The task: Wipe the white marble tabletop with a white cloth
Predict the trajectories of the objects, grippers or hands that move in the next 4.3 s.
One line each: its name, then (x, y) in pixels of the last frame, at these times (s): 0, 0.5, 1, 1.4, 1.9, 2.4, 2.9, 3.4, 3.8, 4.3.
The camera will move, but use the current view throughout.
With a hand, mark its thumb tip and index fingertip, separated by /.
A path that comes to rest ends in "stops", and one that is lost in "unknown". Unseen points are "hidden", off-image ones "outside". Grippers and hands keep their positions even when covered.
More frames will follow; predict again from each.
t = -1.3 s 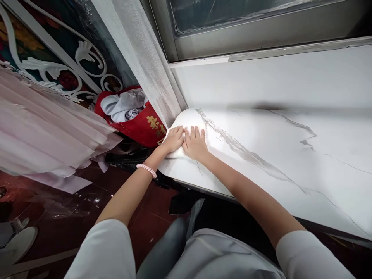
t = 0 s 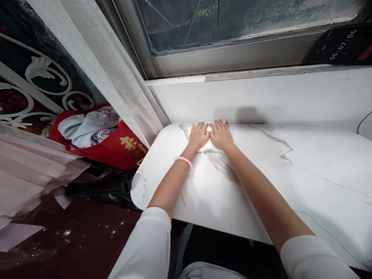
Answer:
folded white cloth: (209, 139) (219, 171) (257, 204) (251, 149) (253, 140) (295, 208) (312, 191) (303, 146) (306, 147) outside
left hand: (206, 132)/(209, 126) (218, 162)/(219, 151) (261, 193)/(259, 173) (250, 138)/(251, 130) (252, 131)/(253, 124) (305, 199)/(295, 175) (328, 183)/(318, 165) (309, 136)/(306, 128) (312, 137)/(307, 129) outside
right hand: (212, 132)/(211, 125) (224, 164)/(221, 151) (266, 191)/(256, 173) (255, 138)/(251, 130) (259, 131)/(253, 124) (308, 198)/(296, 177) (330, 182)/(316, 166) (315, 135)/(304, 128) (317, 137)/(313, 129) outside

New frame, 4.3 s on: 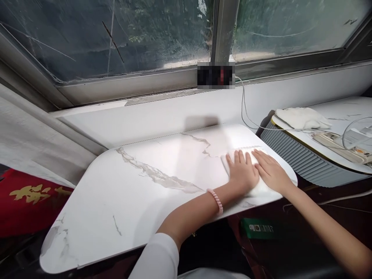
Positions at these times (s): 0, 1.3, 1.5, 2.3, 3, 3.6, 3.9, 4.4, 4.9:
folded white cloth: (251, 174) (229, 138) (228, 140) (223, 199) (197, 145) (193, 157) (187, 198) (177, 191) (164, 150)
left hand: (256, 165)/(248, 153) (229, 130)/(226, 125) (229, 133)/(226, 127) (227, 191)/(225, 174) (193, 137)/(195, 133) (190, 149)/(191, 143) (185, 190)/(186, 175) (173, 183)/(174, 170) (158, 144)/(163, 137)
right hand: (257, 164)/(251, 153) (231, 129)/(228, 124) (231, 132)/(229, 127) (230, 191)/(228, 173) (197, 137)/(196, 133) (194, 149)/(194, 142) (189, 189)/(188, 174) (176, 182)/(175, 168) (165, 143)/(165, 137)

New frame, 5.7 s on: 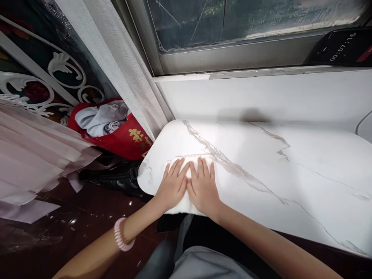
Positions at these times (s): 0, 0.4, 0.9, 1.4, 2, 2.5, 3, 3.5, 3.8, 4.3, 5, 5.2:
folded white cloth: (187, 185) (170, 170) (188, 134) (194, 132) (210, 165) (243, 167) (256, 137) (264, 156) (278, 195) (290, 158) (299, 142) (311, 168)
left hand: (185, 177)/(190, 164) (168, 163)/(173, 153) (184, 127)/(187, 122) (191, 125)/(193, 120) (209, 160)/(211, 149) (242, 158)/(243, 148) (255, 128)/(256, 123) (264, 146)/(264, 137) (285, 186)/(281, 170) (299, 151)/(295, 140) (305, 135)/(303, 128) (325, 160)/(319, 147)
right hand: (188, 178)/(190, 162) (171, 165)/(174, 151) (188, 128)/(188, 121) (195, 126)/(195, 120) (214, 161)/(213, 149) (249, 159)/(244, 149) (261, 129)/(254, 124) (270, 146)/(265, 138) (290, 187)/(283, 171) (302, 151)/(294, 142) (311, 137)/(303, 130) (330, 160)/(319, 150)

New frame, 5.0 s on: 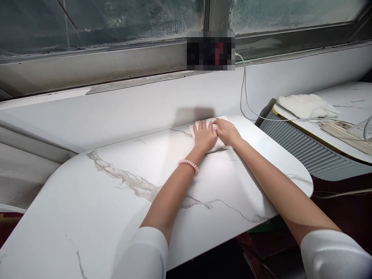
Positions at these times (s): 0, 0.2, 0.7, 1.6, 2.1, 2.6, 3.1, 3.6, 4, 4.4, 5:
folded white cloth: (213, 135) (225, 156) (276, 193) (236, 129) (236, 142) (233, 197) (213, 153) (208, 134) (207, 149) (203, 207) (183, 163)
left hand: (213, 129)/(211, 123) (228, 146)/(224, 136) (281, 188)/(269, 167) (236, 123)/(233, 117) (238, 134)/(234, 126) (238, 189)/(235, 170) (212, 143)/(211, 135) (206, 126)/(206, 121) (206, 140)/(205, 133) (203, 194)/(201, 175) (180, 152)/(180, 143)
right hand: (217, 128)/(212, 124) (231, 145)/(225, 138) (281, 183)/(267, 171) (239, 121)/(233, 118) (241, 132)/(235, 127) (241, 185)/(236, 170) (218, 143)/(215, 136) (212, 126)/(209, 121) (211, 141)/(208, 133) (207, 197)/(201, 177) (183, 152)/(180, 143)

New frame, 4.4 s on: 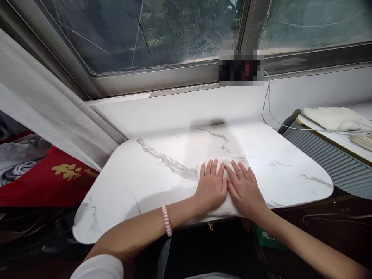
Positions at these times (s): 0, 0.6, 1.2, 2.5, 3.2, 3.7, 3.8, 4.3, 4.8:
folded white cloth: (224, 188) (207, 155) (204, 138) (169, 160) (160, 149) (128, 202) (120, 212) (128, 170) (138, 148)
left hand: (225, 177)/(224, 164) (206, 145)/(206, 139) (201, 131)/(201, 127) (166, 147)/(170, 143) (155, 140)/(160, 137) (119, 189)/(127, 178) (113, 197)/(124, 184) (123, 158)/(129, 152) (136, 139)/(140, 135)
right hand: (228, 180)/(223, 166) (209, 146)/(206, 139) (206, 130)/(203, 126) (170, 154)/(170, 144) (160, 145)/(160, 137) (121, 202)/(124, 182) (115, 213)/(118, 190) (125, 165)/(127, 155) (137, 143)/(139, 138)

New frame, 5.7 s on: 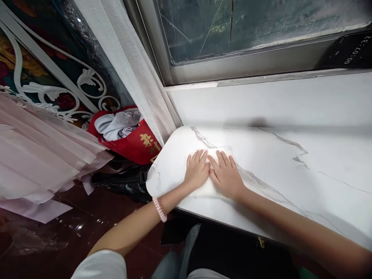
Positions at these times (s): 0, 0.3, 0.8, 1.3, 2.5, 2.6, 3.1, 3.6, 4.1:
folded white cloth: (209, 173) (222, 197) (228, 141) (234, 139) (273, 145) (274, 142) (279, 149) (348, 237) (323, 167)
left hand: (206, 162)/(209, 152) (220, 186)/(221, 169) (225, 133)/(227, 127) (230, 131)/(230, 125) (274, 137)/(276, 131) (275, 133)/(277, 128) (283, 141)/(282, 133) outside/(353, 203) (338, 161)/(332, 148)
right hand: (211, 169)/(208, 157) (225, 191)/(219, 173) (232, 132)/(229, 127) (238, 131)/(234, 127) (279, 137)/(275, 131) (280, 133)/(275, 127) (286, 141)/(282, 133) (360, 232)/(350, 197) (333, 156)/(325, 145)

